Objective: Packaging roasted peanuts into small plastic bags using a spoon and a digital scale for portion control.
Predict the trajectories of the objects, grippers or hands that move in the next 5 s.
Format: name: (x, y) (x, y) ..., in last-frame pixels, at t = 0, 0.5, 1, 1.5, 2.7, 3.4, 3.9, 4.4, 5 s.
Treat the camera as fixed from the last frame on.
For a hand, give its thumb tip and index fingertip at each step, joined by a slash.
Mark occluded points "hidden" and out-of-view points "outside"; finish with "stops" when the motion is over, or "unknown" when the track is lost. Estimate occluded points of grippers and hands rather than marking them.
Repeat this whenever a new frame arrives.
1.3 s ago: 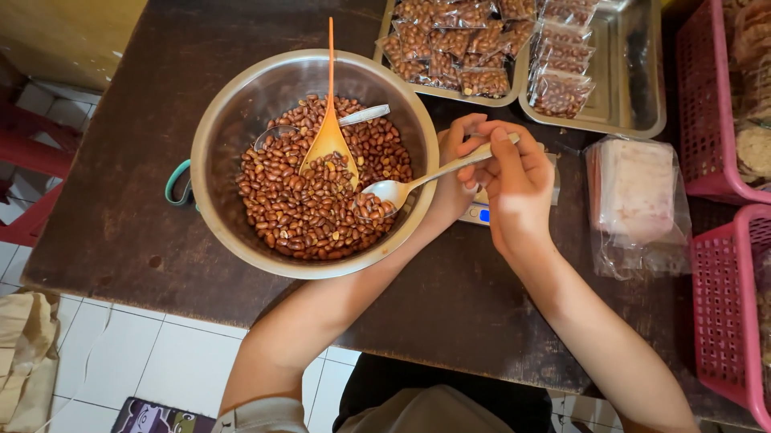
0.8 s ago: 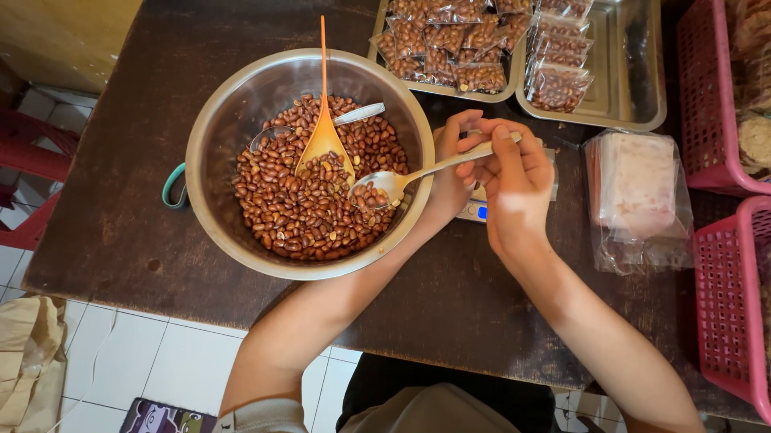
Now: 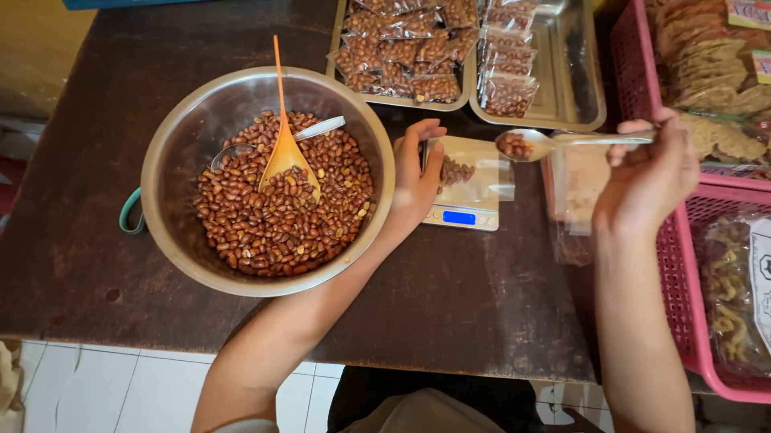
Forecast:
long metal spoon: (564, 141) (593, 157) (595, 154) (589, 159) (614, 150) (544, 146) (356, 173) (345, 192) (380, 158)
left hand: (437, 144)/(438, 124) (500, 207)/(479, 142) (495, 205)/(477, 143) (499, 202)/(476, 135) (460, 141)/(449, 120) (423, 134)/(434, 122) (413, 136)/(422, 118) (408, 136)/(416, 122) (426, 135)/(436, 122)
right hand: (670, 121)/(654, 116) (703, 128)/(684, 122) (707, 128)/(683, 122) (696, 129)/(676, 121) (736, 132)/(708, 129) (654, 125)/(629, 126) (406, 132)/(391, 131) (405, 132)/(386, 132) (470, 116)/(451, 111)

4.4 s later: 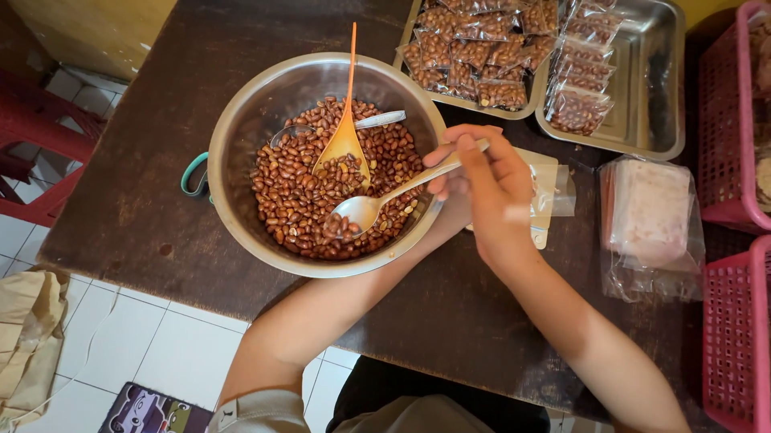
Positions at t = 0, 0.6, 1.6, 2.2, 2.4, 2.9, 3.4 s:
long metal spoon: (398, 191) (437, 162) (676, 193) (669, 199) (665, 199) (643, 194) (683, 193)
left hand: (466, 143)/(477, 130) (486, 144)/(499, 133) (506, 148)/(511, 140) (502, 146)/(508, 140) (504, 147)/(510, 140) stops
right hand: (471, 139)/(450, 136) (542, 133)/(522, 124) outside outside outside (767, 185)/(747, 172) outside

